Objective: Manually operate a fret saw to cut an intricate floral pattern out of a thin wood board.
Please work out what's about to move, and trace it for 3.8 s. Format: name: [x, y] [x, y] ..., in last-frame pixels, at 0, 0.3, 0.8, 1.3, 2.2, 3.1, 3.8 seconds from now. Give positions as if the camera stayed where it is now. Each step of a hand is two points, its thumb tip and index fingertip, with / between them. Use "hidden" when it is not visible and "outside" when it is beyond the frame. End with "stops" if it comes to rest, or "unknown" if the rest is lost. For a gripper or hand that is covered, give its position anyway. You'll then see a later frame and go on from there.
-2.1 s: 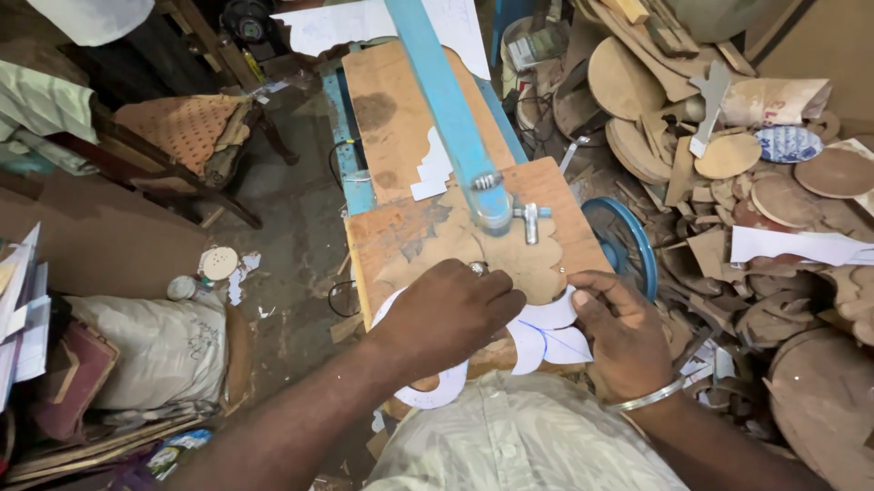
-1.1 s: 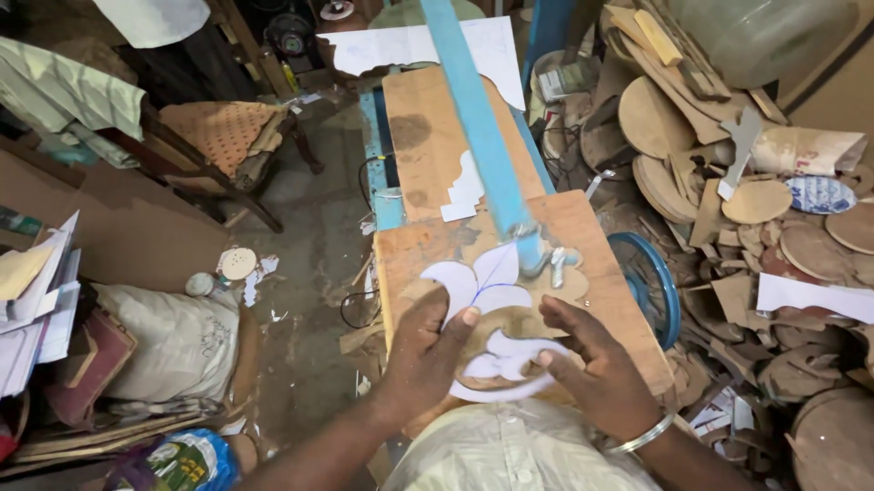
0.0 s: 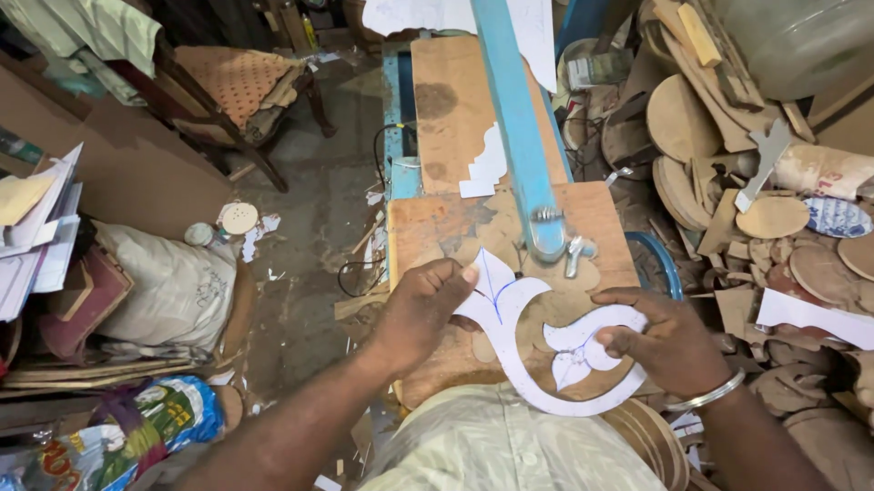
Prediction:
floral wood cutout with white paper template: [539, 338] [542, 340] [554, 347] [557, 343] [570, 300] [553, 298] [543, 297]
left hand: [474, 272]/[477, 302] [473, 276]/[485, 304] [481, 306]/[487, 327] [502, 333]/[509, 337] [507, 334]/[506, 311] [513, 329]/[506, 314] [509, 326]/[502, 309]
right hand: [601, 337]/[597, 306] [604, 332]/[600, 302] [611, 329]/[607, 299] [583, 312]/[590, 284] [565, 332]/[547, 301] [556, 329]/[538, 289] [540, 328]/[530, 284]

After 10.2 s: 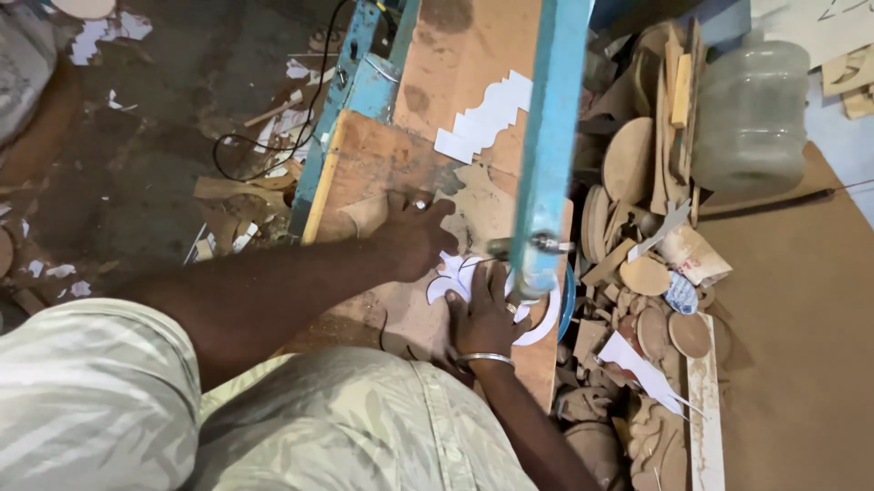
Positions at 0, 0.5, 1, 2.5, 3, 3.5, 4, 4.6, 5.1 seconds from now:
floral wood cutout with white paper template: [488, 288] [487, 292] [486, 304] [495, 373] [491, 366] [500, 348] [496, 324] [470, 312] [452, 314]
left hand: [437, 267]/[452, 256] [434, 282]/[443, 268] [436, 332]/[439, 292] [458, 334]/[464, 310] [461, 321]/[458, 310] [462, 287]/[477, 274] [474, 292]/[500, 253] [467, 275]/[482, 241] [469, 276]/[483, 242]
right hand: [451, 295]/[482, 265] [448, 306]/[473, 267] [457, 320]/[478, 280] [553, 355]/[548, 344] [553, 349]/[547, 337] [570, 350]/[563, 334] [560, 344]/[551, 319] [520, 345]/[509, 330] [492, 358]/[485, 337]

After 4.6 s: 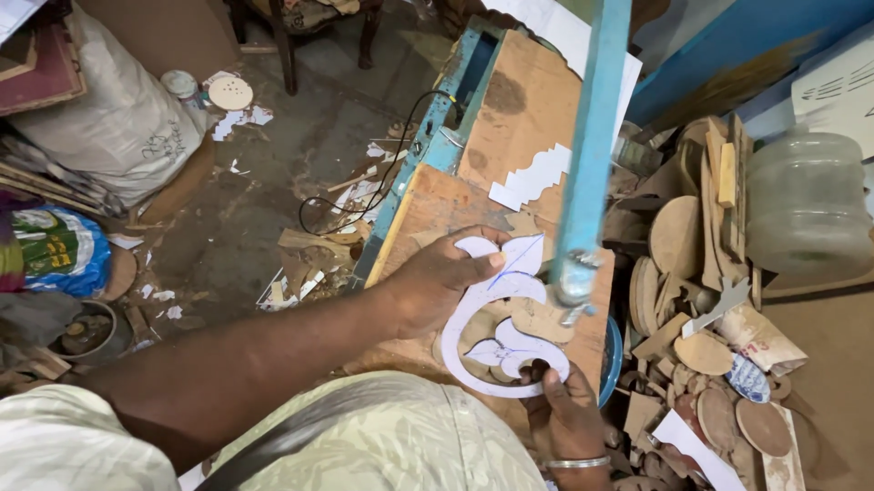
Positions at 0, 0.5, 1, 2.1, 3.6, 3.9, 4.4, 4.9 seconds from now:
floral wood cutout with white paper template: [504, 321] [487, 322] [464, 300] [468, 305] [449, 295] [446, 302] stops
left hand: [498, 259]/[515, 248] [500, 258]/[516, 251] [520, 253]/[522, 252] [522, 262]/[522, 263] [471, 288]/[480, 245] [473, 299]/[488, 257] [474, 307]/[492, 264] [479, 307]/[496, 264]
right hand: [552, 370]/[543, 357] [525, 381]/[519, 365] [517, 346]/[547, 296] [512, 332]/[528, 296] [532, 363]/[534, 333] [505, 308]/[522, 284] [500, 318]/[513, 296] [503, 316]/[514, 298]

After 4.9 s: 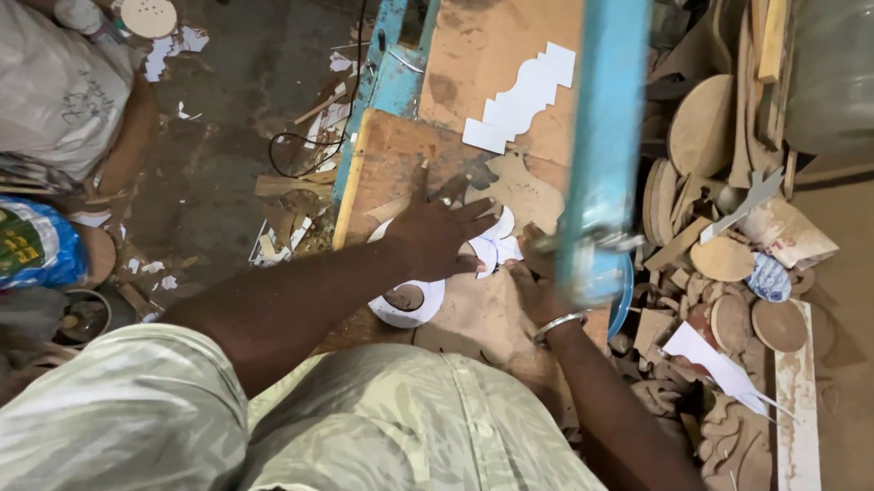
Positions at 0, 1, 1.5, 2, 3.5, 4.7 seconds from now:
left hand: [480, 272]/[496, 216] [483, 263]/[499, 217] [485, 265]/[502, 221] [485, 262]/[501, 217] stops

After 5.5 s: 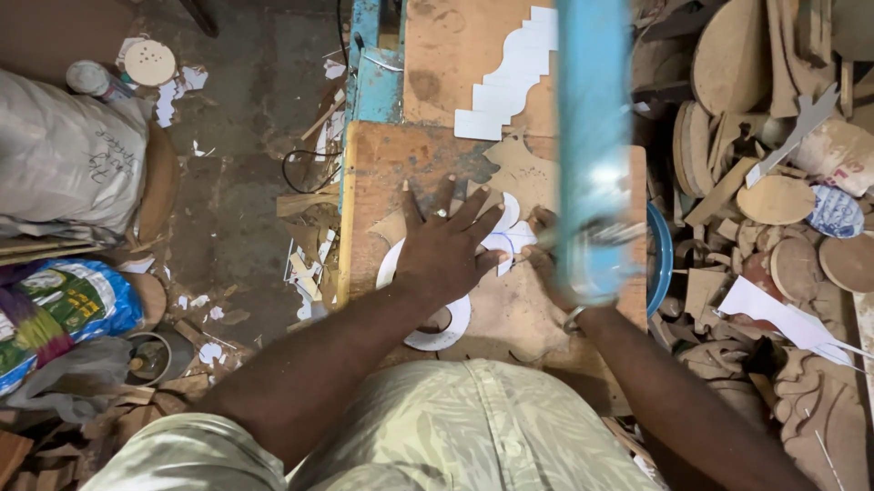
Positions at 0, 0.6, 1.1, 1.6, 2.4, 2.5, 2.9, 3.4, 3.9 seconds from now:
floral wood cutout with white paper template: [455, 270] [452, 270] [453, 271] [454, 268] [455, 265] [455, 264] [458, 261] [445, 283] [425, 298]
left hand: [501, 257]/[498, 207] [499, 256]/[492, 206] [498, 252]/[490, 203] [498, 249]/[490, 200] [502, 242]/[489, 195] [503, 242]/[489, 195] [503, 240]/[488, 191] [456, 258]/[444, 226] [428, 275]/[402, 252]
right hand: [550, 268]/[532, 215] [524, 250]/[538, 212] [521, 245]/[535, 209] [520, 246]/[535, 204] [523, 238]/[526, 203] [523, 235]/[533, 194] [548, 221]/[540, 193] [572, 256]/[572, 227] [526, 325]/[518, 290]

